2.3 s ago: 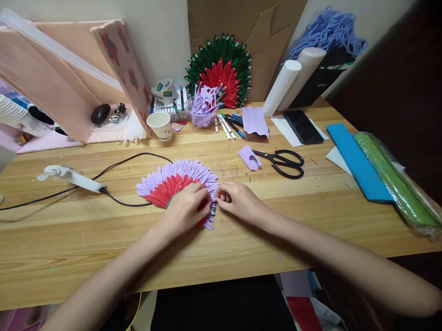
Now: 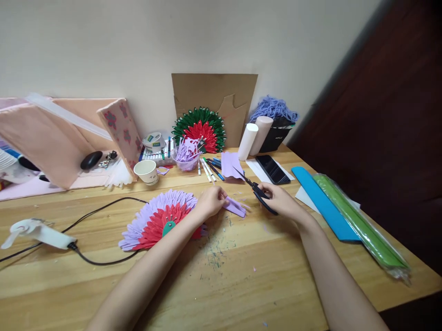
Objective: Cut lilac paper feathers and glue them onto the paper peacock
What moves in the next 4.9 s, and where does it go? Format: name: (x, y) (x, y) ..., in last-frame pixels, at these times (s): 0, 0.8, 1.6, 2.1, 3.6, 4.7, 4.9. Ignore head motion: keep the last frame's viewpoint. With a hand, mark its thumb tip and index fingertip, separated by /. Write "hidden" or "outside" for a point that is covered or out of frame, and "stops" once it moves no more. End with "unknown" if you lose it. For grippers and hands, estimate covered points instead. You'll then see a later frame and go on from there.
black scissors: (258, 190) (251, 193) (263, 188) (238, 209) (233, 205) stops
small lilac paper scrap: (235, 207) (236, 206) (236, 191) (206, 176) (213, 172) (221, 173) (221, 172)
left hand: (227, 202)/(225, 197) (230, 208)/(223, 206) (237, 186)/(234, 186) (205, 162)/(202, 172) (227, 180)/(221, 177) (223, 180)/(221, 183) (220, 178)/(220, 180)
right hand: (253, 195)/(259, 197) (238, 197)/(249, 197) (243, 188)/(253, 192) (254, 201)/(228, 225) (234, 205)/(230, 221) stops

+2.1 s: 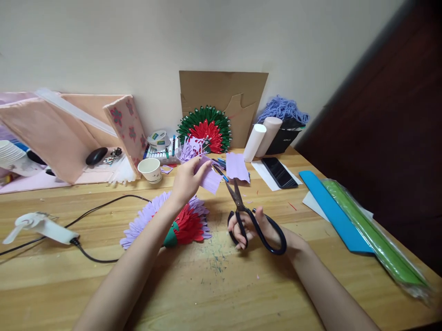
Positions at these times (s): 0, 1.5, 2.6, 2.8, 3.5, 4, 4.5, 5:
black scissors: (244, 213) (238, 208) stops
small lilac paper scrap: (211, 177) (218, 173) (226, 175) (226, 174) (227, 179) (226, 180) (229, 179) (231, 186)
left hand: (211, 163)/(206, 172) (233, 182)/(227, 178) (229, 182)/(226, 185) (225, 180)/(224, 182) (227, 181)/(223, 184) (222, 175)/(216, 175) (224, 178)/(216, 172) (226, 184)/(219, 175)
right hand: (261, 206)/(231, 229) (239, 209)/(234, 224) (238, 207)/(234, 221) (238, 207)/(234, 221) (243, 207)/(233, 222) (234, 214)/(235, 225) (243, 211)/(233, 225) (241, 210)/(233, 225)

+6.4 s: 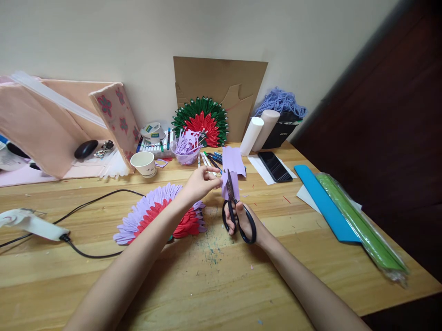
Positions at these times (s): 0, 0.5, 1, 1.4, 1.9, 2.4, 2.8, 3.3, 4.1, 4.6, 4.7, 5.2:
black scissors: (233, 203) (234, 202) (244, 199) (244, 196) (250, 200) stops
lilac paper feather: hidden hidden (220, 175) (225, 177) (241, 184) (236, 188) (235, 192) (238, 190) (237, 195) (239, 194) (238, 193) (235, 193)
left hand: (222, 182)/(220, 172) (220, 180)/(219, 171) (218, 177)/(220, 174) (231, 178)/(232, 179) (238, 185)/(241, 181) (244, 189)/(238, 194) (241, 190)/(235, 194) (238, 193)/(237, 195) (238, 195)/(236, 199) (242, 192)/(238, 196) (240, 185)/(236, 197) (236, 192)/(237, 197)
right hand: (239, 203)/(226, 217) (232, 203)/(230, 215) (233, 199)/(242, 208) (246, 194)/(248, 191) (246, 188)/(244, 191) (239, 192)/(238, 194) (240, 191)/(239, 191) (243, 190)/(244, 190) (241, 199)/(237, 196) (242, 196)/(240, 194) (244, 197)/(242, 194) (241, 198)/(238, 194)

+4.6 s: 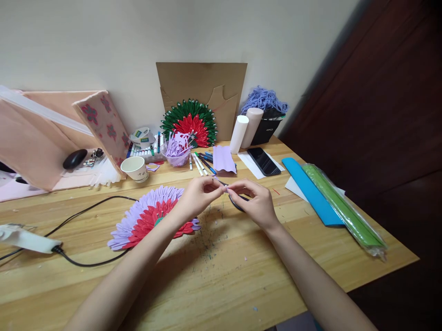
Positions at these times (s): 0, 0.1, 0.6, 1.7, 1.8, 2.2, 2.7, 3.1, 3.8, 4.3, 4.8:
left hand: (229, 188)/(226, 192) (226, 181)/(225, 193) (224, 188)/(225, 193) (226, 191)/(223, 194) (227, 193)/(224, 197) (226, 197)/(225, 203) (225, 193)/(225, 200) (226, 191)/(226, 196) (220, 194)/(221, 194) (220, 194)/(221, 195) (226, 194)/(227, 198)

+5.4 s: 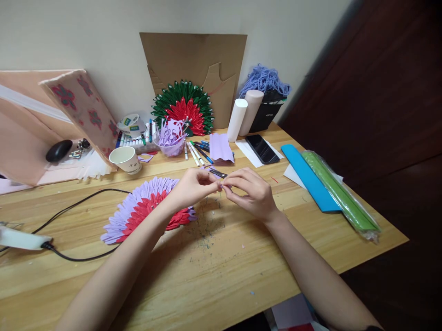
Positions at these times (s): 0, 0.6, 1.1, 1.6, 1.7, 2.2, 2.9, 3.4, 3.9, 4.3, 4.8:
right hand: (227, 188)/(221, 187) (225, 184)/(226, 183) (234, 175)/(233, 172) (229, 183)/(224, 181) (229, 182)/(225, 181) (229, 183)/(228, 185) (229, 184)/(228, 185) (229, 187)/(225, 186) (226, 187)/(222, 186) stops

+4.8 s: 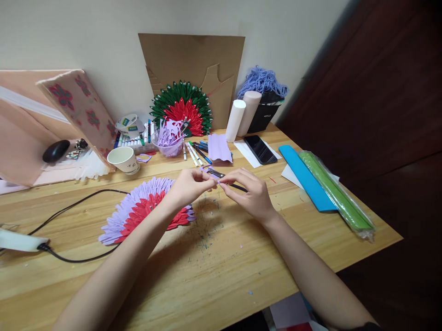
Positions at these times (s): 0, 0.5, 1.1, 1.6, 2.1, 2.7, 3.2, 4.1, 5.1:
lilac paper feather: (218, 182) (220, 183) (221, 182) (221, 180) (224, 184) (227, 174) (227, 175) (226, 174) (227, 178)
left hand: (215, 183)/(216, 188) (218, 185)/(220, 186) (215, 184)/(220, 186) (220, 181)/(217, 185) (224, 187)/(225, 192) (225, 182)/(227, 187) (226, 182)/(227, 188) (226, 181)/(226, 184) (228, 181)/(224, 183)
right hand: (224, 186)/(221, 185) (225, 185)/(223, 187) (227, 184)/(227, 184) (228, 182)/(225, 179) (226, 179)/(226, 180) (227, 179)/(227, 175) (227, 178)/(227, 177) (229, 174)/(227, 173) (229, 174)/(230, 175)

